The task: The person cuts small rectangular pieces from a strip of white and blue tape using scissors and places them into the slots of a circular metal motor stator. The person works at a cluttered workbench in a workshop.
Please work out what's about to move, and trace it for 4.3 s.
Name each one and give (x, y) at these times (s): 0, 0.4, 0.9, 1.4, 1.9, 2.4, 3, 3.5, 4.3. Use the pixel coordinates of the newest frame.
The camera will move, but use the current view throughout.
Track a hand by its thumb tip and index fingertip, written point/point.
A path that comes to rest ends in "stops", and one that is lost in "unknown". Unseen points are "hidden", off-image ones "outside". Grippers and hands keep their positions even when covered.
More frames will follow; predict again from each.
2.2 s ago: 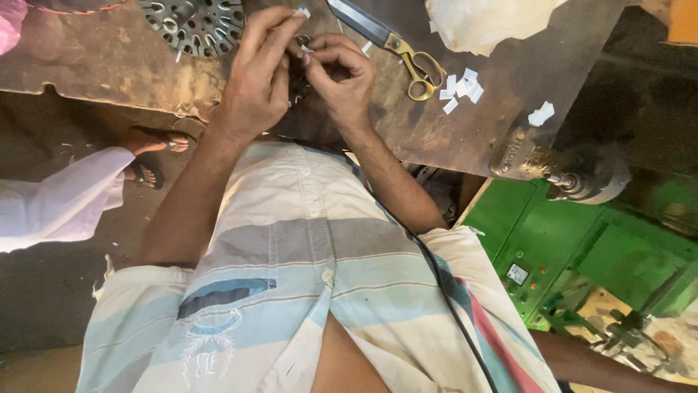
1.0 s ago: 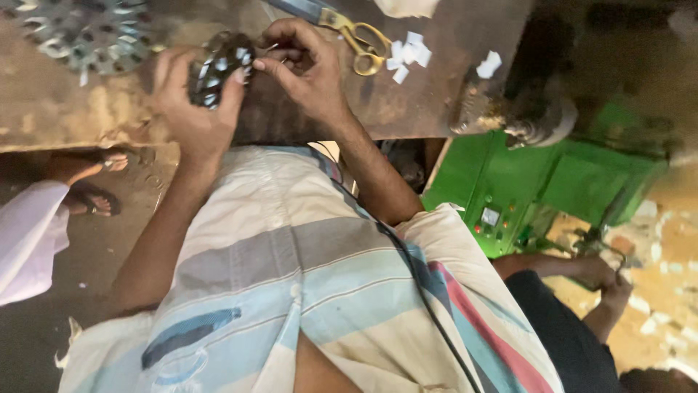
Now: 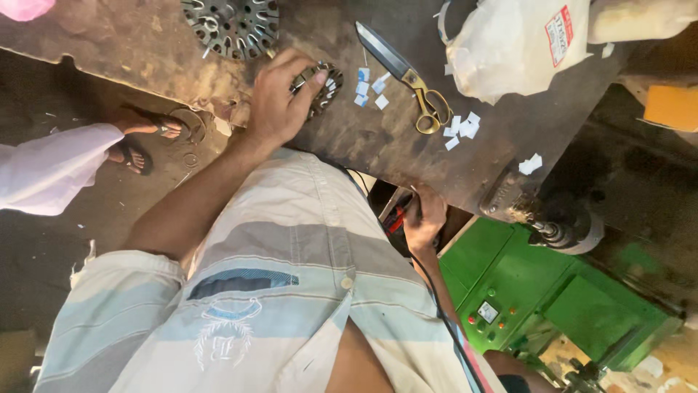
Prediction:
round slotted metal stator with shaft: (315, 88) (311, 87) (315, 83) (309, 78) (312, 78) (311, 89) (302, 124) (333, 358) (375, 355)
small white and blue tape piece: hidden (296, 32) (332, 41) (303, 50) hidden hidden (298, 63) (405, 179) (465, 237)
small white tape piece: (402, 118) (330, 84) (330, 78) hidden hidden hidden hidden hidden hidden
left hand: (321, 75)/(316, 69) (298, 80)/(296, 39) (298, 80)/(329, 44) (303, 77)/(300, 56) (301, 75)/(299, 71) (298, 78)/(301, 78) (284, 94)/(291, 55) (386, 182)/(400, 174) (457, 238)/(463, 235)
right hand: (418, 196)/(418, 184) (332, 93)/(338, 78) (332, 88)/(335, 87) (318, 83)/(322, 83) (317, 84)/(331, 69) (379, 81)/(392, 76) (268, 142)/(345, 108) (349, 335)/(332, 382) (372, 332)/(361, 379)

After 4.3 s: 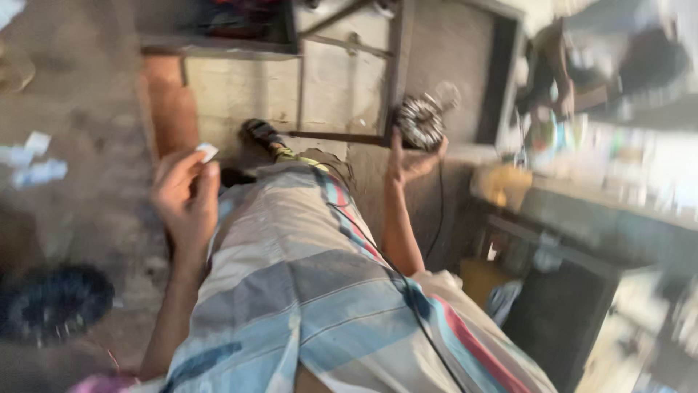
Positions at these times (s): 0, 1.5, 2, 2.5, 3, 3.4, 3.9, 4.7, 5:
round slotted metal stator with shaft: (420, 121) outside outside outside outside outside hidden hidden hidden
round slotted metal stator with shaft: hidden hidden hidden hidden hidden hidden outside (119, 123) (110, 118)
small white and blue tape piece: (206, 152) (215, 21) hidden hidden hidden hidden (223, 67) (33, 135) (21, 111)
left hand: (211, 167)/(206, 155) (217, 38)/(211, 25) (288, 56)/(277, 47) (274, 88)/(274, 87) (248, 109)/(244, 102) (239, 121)/(233, 113) (237, 85)/(224, 70) (81, 141)/(37, 133) (58, 131)/(34, 120)
right hand: (397, 126)/(448, 134) outside outside outside (194, 19)/(188, 8) outside outside (77, 111)/(51, 113) outside

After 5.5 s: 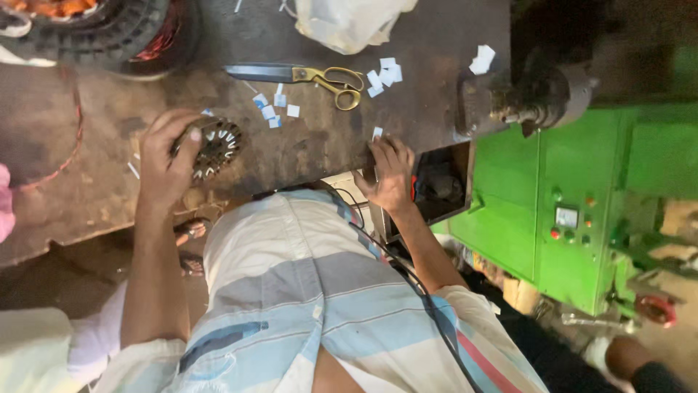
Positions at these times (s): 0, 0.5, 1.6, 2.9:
round slotted metal stator with shaft: (209, 147) (184, 154) stops
brass-handled scissors: (300, 75) (300, 75) (302, 84) (300, 135)
small white and blue tape piece: (207, 112) (188, 99) (214, 139) (222, 111)
small white tape piece: (377, 133) (361, 121) (223, 144) (225, 114)
left hand: (198, 133)/(201, 118) (183, 106)/(186, 97) (218, 144)/(208, 122) (219, 112)/(216, 101)
right hand: (357, 173)/(371, 144) (365, 120)/(369, 110) (332, 117)/(316, 94) (309, 187)/(314, 192)

